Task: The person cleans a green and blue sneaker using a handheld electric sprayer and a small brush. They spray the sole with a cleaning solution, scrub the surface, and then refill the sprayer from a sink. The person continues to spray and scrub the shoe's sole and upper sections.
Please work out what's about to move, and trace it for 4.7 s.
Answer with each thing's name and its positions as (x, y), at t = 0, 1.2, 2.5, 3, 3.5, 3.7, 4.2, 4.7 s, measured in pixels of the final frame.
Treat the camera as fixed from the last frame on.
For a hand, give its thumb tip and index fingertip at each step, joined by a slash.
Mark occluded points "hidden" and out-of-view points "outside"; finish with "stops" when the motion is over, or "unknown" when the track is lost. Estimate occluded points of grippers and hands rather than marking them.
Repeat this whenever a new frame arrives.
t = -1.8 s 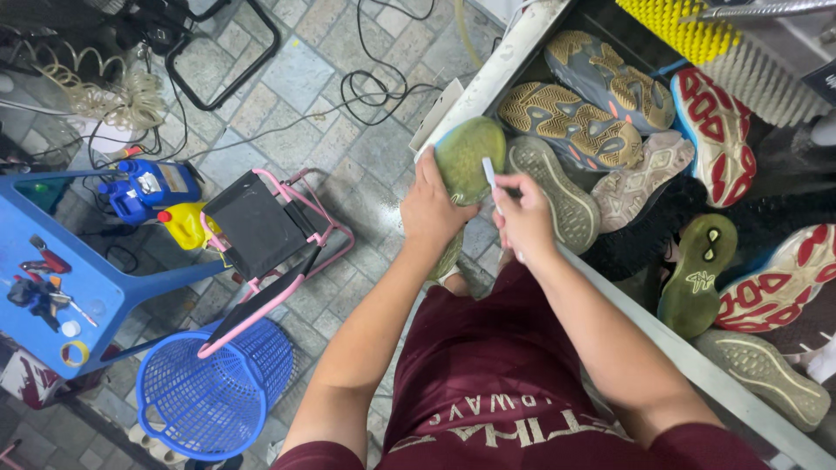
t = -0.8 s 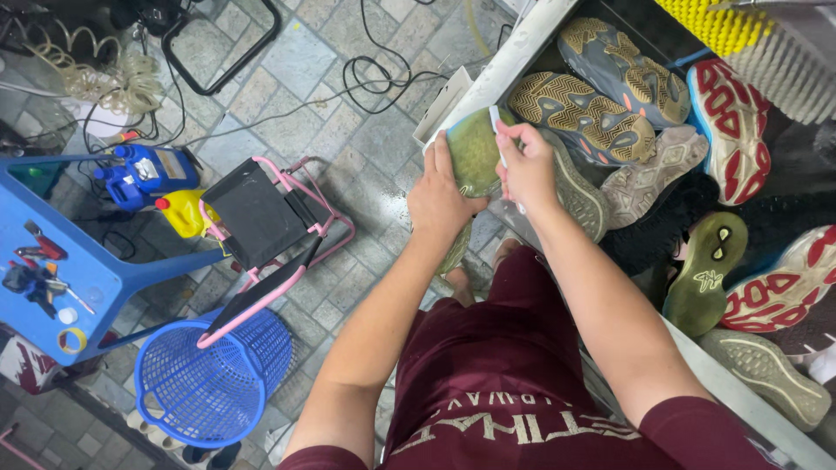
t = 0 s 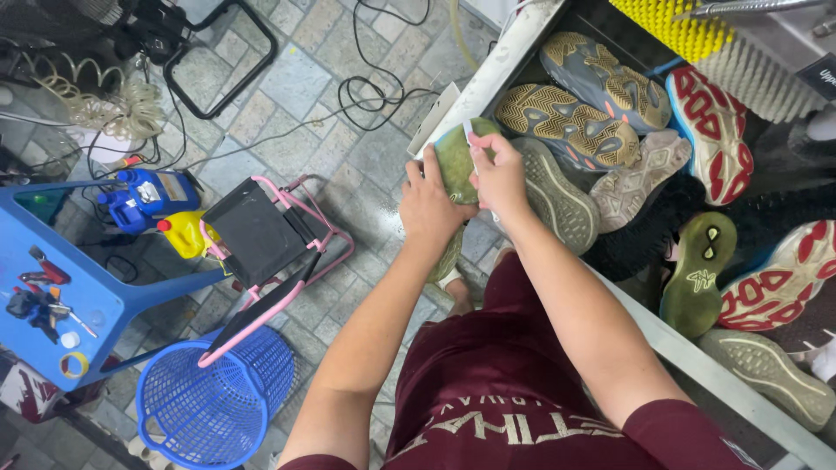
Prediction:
green-soled sneaker with blue trim: (458, 172) (453, 196) (458, 196) (460, 189) (458, 189) (454, 195) (435, 172) (434, 172)
small white brush: (477, 157) (479, 152) (470, 170) (460, 205) (473, 213) (498, 198) (508, 185) (499, 172)
left hand: (476, 212)/(426, 145) (467, 217)/(427, 150) (468, 212)/(428, 151) (465, 206)/(428, 149) (464, 211)/(431, 146) (466, 214)/(432, 144) (427, 207)/(412, 129) (446, 210)/(417, 132)
right hand: (474, 157)/(468, 152) (475, 149)/(471, 143) (462, 173)/(462, 175) (455, 197)/(454, 196) (468, 215)/(467, 208) (492, 205)/(489, 191) (506, 183)/(522, 183) (488, 170)/(512, 175)

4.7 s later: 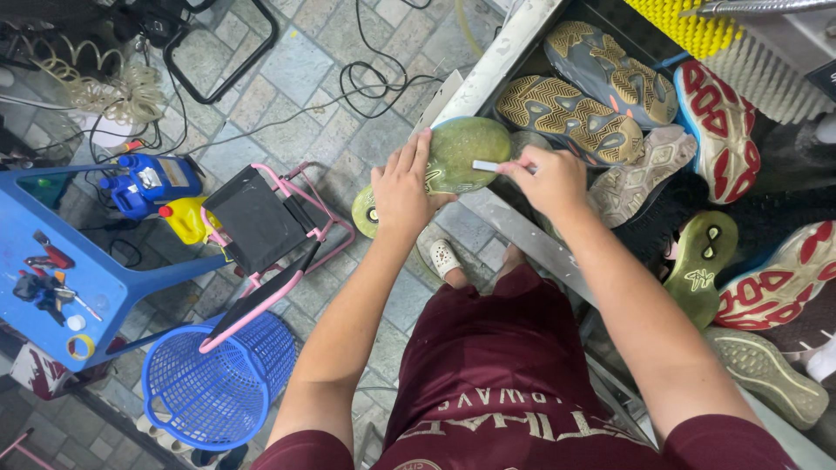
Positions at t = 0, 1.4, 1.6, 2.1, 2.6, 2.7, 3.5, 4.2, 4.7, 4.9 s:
small white brush: (507, 167) (505, 174) (537, 150) (487, 177) (509, 171) (524, 162) (460, 132) (472, 142) (533, 140) (497, 169)
right hand: (496, 165)/(520, 169) (507, 159)/(529, 173) (518, 148)/(538, 164) (487, 174)/(514, 177) (497, 173)/(527, 168) (506, 166)/(535, 162) (458, 127)/(476, 121) (477, 135)/(493, 134) (522, 142)/(539, 142) (504, 158)/(516, 161)

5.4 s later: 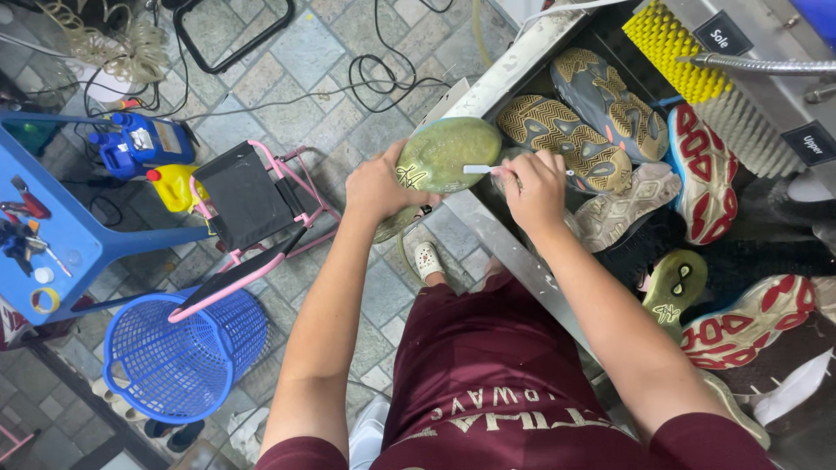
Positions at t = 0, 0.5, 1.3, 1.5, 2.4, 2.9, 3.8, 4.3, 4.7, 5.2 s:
green-soled sneaker with blue trim: (428, 170) (430, 176) (394, 195) (401, 186) (541, 201) (521, 198) (451, 168) (427, 186) (352, 173) (335, 149)
left hand: (436, 205)/(405, 140) (435, 193)/(407, 145) (401, 223)/(377, 168) (412, 215)/(376, 147) (534, 185)/(526, 186) (511, 176)/(513, 175) (453, 196)/(425, 125) (432, 205)/(391, 149) (358, 194)/(312, 147) (342, 165)/(304, 120)
right hand: (491, 170)/(503, 174) (488, 183)/(502, 184) outside outside (689, 224)/(695, 205) (718, 199)/(729, 188) unknown

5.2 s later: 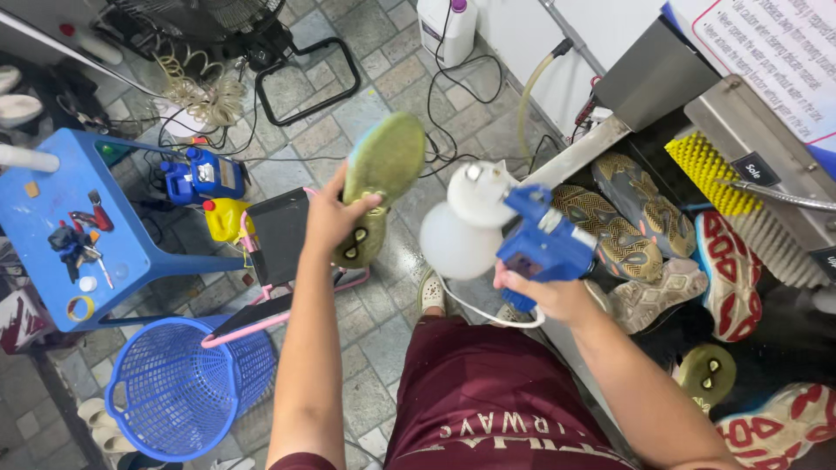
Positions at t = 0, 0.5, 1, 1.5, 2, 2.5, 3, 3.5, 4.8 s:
green-soled sneaker with blue trim: (375, 185) (461, 187) (461, 190) (468, 190) (467, 190) (471, 186) (475, 184) (472, 195) (451, 268)
blue electric sprayer with white bottle: (516, 232) (600, 300) (588, 303) (578, 299) (584, 310) (578, 305) (569, 308) (599, 320) (554, 287)
left hand: (379, 199)/(353, 158) (465, 200)/(457, 148) (460, 204)/(451, 155) (459, 217)/(455, 153) (458, 217)/(455, 157) (460, 216)/(457, 156) (464, 214)/(461, 152) (459, 222)/(457, 155) (456, 295)/(497, 236)
right hand: (510, 279)/(509, 265) (587, 340)/(595, 327) (580, 337)/(587, 322) (573, 337)/(578, 320) (573, 348)/(578, 339) (565, 345)/(570, 338) (549, 345)/(556, 342) (579, 354)/(584, 337) (534, 325)/(537, 308)

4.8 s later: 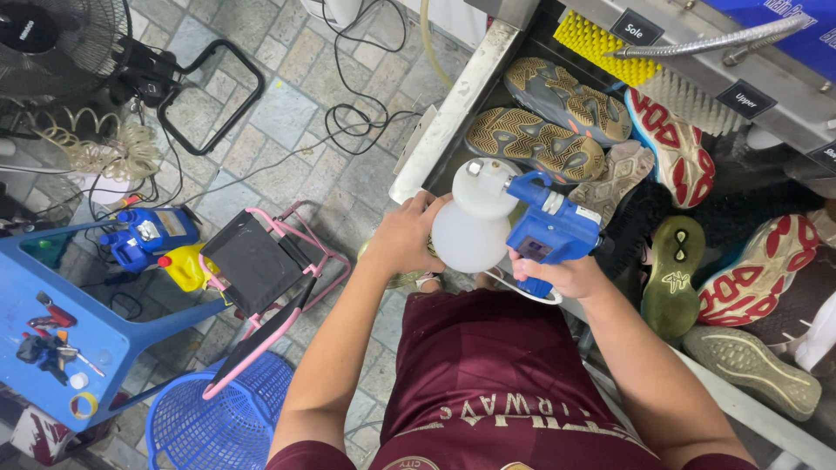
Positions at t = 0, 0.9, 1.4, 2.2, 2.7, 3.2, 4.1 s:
green-soled sneaker with blue trim: (421, 243) (398, 148) stops
left hand: (437, 266)/(453, 193) (399, 184)/(366, 115) (401, 186)/(372, 116) stops
right hand: (520, 267)/(517, 250) (544, 271)/(543, 257) (529, 268)/(533, 257) (519, 266)/(523, 261) (531, 265)/(533, 258) (533, 263)/(536, 251) (532, 260)/(534, 251)

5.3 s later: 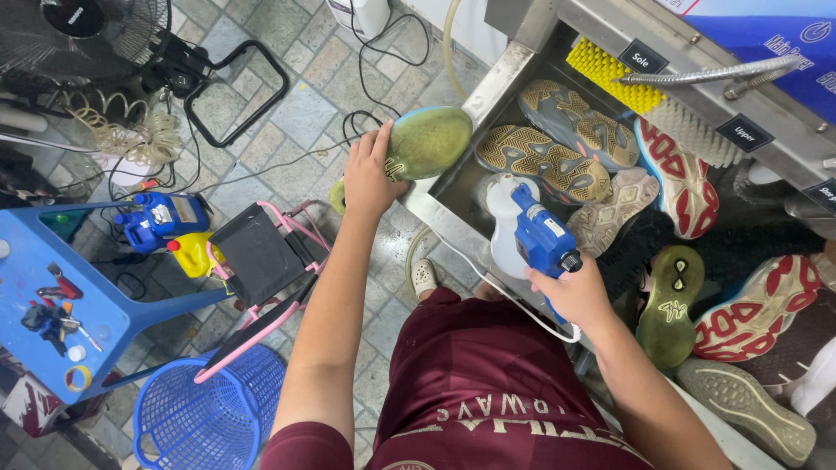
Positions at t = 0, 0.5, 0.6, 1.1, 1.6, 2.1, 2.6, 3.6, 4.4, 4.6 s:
blue electric sprayer with white bottle: (533, 231) (531, 228) (531, 228) (527, 231) (529, 231) (527, 234) (530, 237) (541, 251) (519, 250) (518, 247)
right hand: (529, 272)/(532, 266) (528, 271)/(532, 264) (528, 271)/(532, 264) (527, 272)/(532, 263) (527, 273)/(534, 261) (525, 277)/(531, 264) (525, 278)/(528, 271) (527, 290)/(532, 285) (511, 289)/(518, 277) (509, 288)/(517, 275)

